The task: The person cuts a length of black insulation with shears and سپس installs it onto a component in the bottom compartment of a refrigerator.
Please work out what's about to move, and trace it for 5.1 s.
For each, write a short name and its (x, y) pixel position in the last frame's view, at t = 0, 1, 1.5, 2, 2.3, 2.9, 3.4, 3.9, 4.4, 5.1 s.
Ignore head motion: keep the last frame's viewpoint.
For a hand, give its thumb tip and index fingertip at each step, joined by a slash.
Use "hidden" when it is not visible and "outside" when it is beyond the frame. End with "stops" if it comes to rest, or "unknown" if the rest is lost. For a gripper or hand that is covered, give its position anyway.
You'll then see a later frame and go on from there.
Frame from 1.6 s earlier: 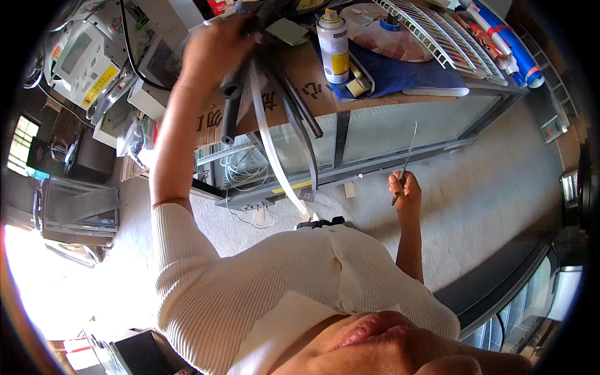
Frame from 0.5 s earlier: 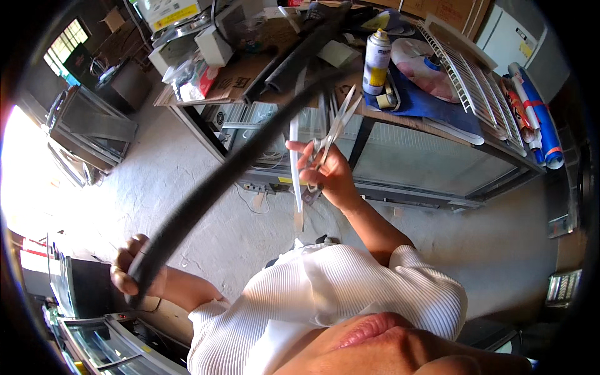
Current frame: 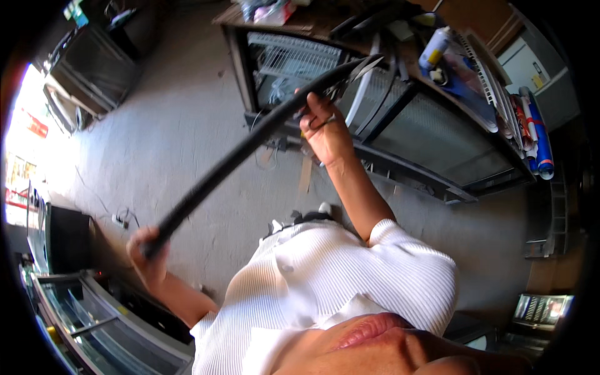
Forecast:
black foam insulation tube: (246, 150) (193, 186) (199, 176) (203, 147) (200, 139) (169, 165) (166, 171) (174, 163) (175, 175) (179, 161)
metal shears: (337, 91) (227, 133) (236, 129) (226, 99) (216, 94) (202, 161) (198, 173) (195, 171) (192, 166) (194, 163)
left hand: (165, 239)/(153, 225) (166, 238)/(171, 246) (168, 229)/(172, 236) (192, 228)/(192, 226) (216, 225)/(214, 222) (194, 196)/(196, 193) (197, 198)/(196, 195) (199, 199)/(200, 202) (198, 200)/(200, 200) (187, 197)/(194, 200)
right hand: (314, 97)/(311, 92) (211, 146)/(218, 142) (222, 139)/(226, 136) (212, 117)/(219, 112) (202, 113)/(209, 109) (192, 175)/(197, 162) (193, 192)/(196, 178) (195, 192)/(199, 180) (194, 189)/(197, 179) (195, 184)/(197, 175)

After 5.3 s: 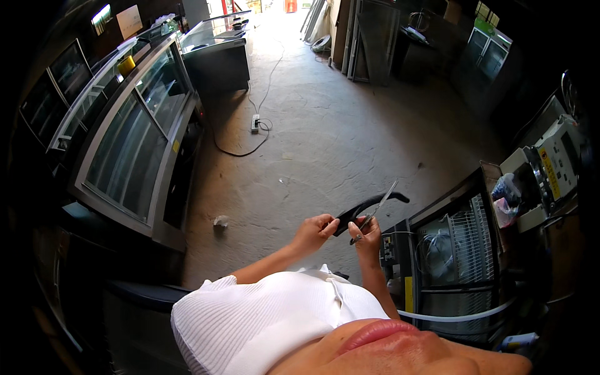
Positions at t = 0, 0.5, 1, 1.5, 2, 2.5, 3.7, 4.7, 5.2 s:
black foam insulation tube: (366, 203) (352, 195) (339, 212) (327, 208) (320, 195) (300, 174) (288, 128) (283, 128) (277, 143)
metal shears: (372, 215) (366, 217) (363, 216) (347, 213) (364, 203) (334, 170) (331, 115) (336, 117) (314, 110)
left hand: (337, 222)/(333, 228) (339, 229)/(337, 230) (339, 240)/(337, 237) (333, 220)/(330, 220) (336, 214)/(333, 213) (295, 171)/(295, 176) (252, 137)/(259, 142) (235, 121)/(242, 124) (218, 172)/(217, 168)
right hand: (351, 224)/(359, 222) (347, 224)/(356, 222) (343, 228)/(351, 225) (339, 234)/(346, 228) (350, 223)/(354, 218) (327, 190)/(331, 186) (335, 130)/(333, 129) (342, 128)/(340, 132) (326, 120)/(324, 123)

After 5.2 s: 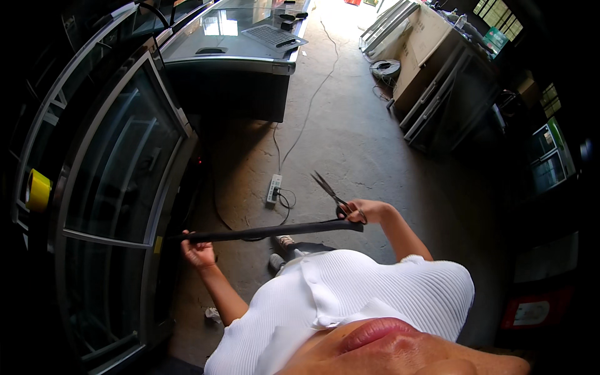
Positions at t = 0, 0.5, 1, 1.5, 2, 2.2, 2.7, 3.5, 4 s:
black foam insulation tube: (267, 232) (252, 191) (248, 148) (186, 197) (196, 200) (208, 193) (222, 189) (208, 197) (199, 194)
metal shears: (337, 200) (321, 142) (244, 149) (206, 194) (209, 214) (223, 196) (230, 188) (235, 210) (235, 210)
left hand: (186, 237)/(185, 231) (154, 237)/(158, 227) (232, 165)/(243, 181) (208, 208)/(210, 212) (192, 226)/(193, 227) (202, 223)/(203, 226) (202, 212)/(203, 212) (199, 210)/(198, 213) (184, 211)/(185, 214)
right hand: (347, 221)/(342, 219) (329, 164)/(324, 165) (249, 170)/(251, 166) (210, 211)/(215, 205) (203, 215)/(206, 216) (216, 204)/(215, 207) (224, 197)/(229, 197) (214, 198)/(213, 198) (199, 198)/(198, 195)

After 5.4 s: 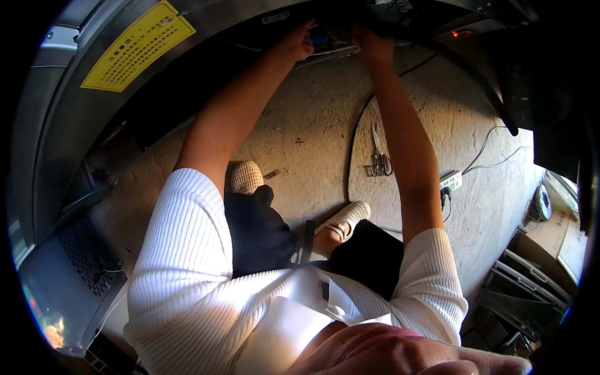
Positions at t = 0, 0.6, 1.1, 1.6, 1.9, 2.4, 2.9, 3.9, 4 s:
black foam insulation tube: (408, 34) (398, 23) (400, 17) (398, 20) (400, 20) (401, 18) (404, 15) (378, 19) (378, 23)
left hand: (308, 15)/(312, 23) (307, 13)/(310, 20) (304, 12)/(309, 20) (309, 12)/(300, 23) (307, 13)/(304, 20) (301, 14)/(301, 19) (302, 12)/(301, 17) (312, 24)/(313, 32) (318, 29)/(318, 38)
right hand: (348, 22)/(354, 19) (373, 21)/(378, 18) (375, 16)/(384, 12) (378, 22)/(390, 18) (378, 22)/(391, 21) (381, 17)/(384, 14) (393, 15)/(391, 8) (392, 19)/(390, 20) (393, 23)/(392, 23)

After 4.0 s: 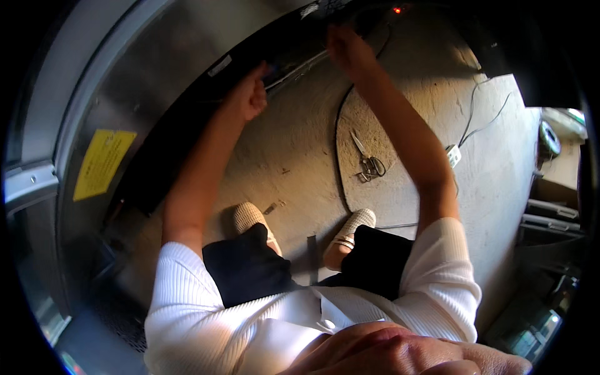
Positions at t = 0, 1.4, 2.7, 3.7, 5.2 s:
black foam insulation tube: (319, 34) (376, 132) (355, 139) (350, 145) (324, 173)
metal shears: (367, 157) (362, 159) (385, 165) (380, 165) (363, 163)
left hand: (265, 62)/(270, 71) (360, 154)/(353, 153) (356, 140)/(349, 144) (356, 144)/(347, 149) (330, 132)/(325, 136)
right hand: (334, 27)/(333, 28) (365, 174)/(369, 168) (388, 180)/(364, 180) (375, 176)/(369, 184) (364, 179)/(373, 167)

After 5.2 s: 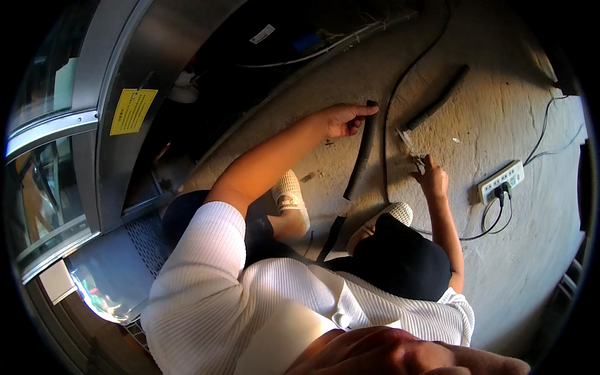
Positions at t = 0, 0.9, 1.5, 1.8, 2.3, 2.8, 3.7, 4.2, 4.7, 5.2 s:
black foam insulation tube: (363, 152) (376, 185) (414, 168) (407, 174) (404, 174) (393, 127) (305, 51) (310, 29) (328, 18) (331, 17)
left hand: (376, 110)/(371, 114) (386, 149)/(382, 154) (346, 138)/(350, 133) (356, 145)/(357, 133) (353, 145)/(350, 130) (389, 138)/(387, 129) (307, 28)/(311, 40) (304, 24)/(299, 33) (319, 15)/(313, 24) (314, 19)/(310, 20)
right hand: (413, 172)/(426, 161) (422, 168)/(428, 161) (419, 149)/(418, 150) (414, 154)/(412, 155) (411, 152)/(405, 154) (400, 125)/(395, 128) (328, 28)/(328, 29) (318, 22)/(318, 28) (342, 7)/(338, 9) (349, 7)/(349, 8)

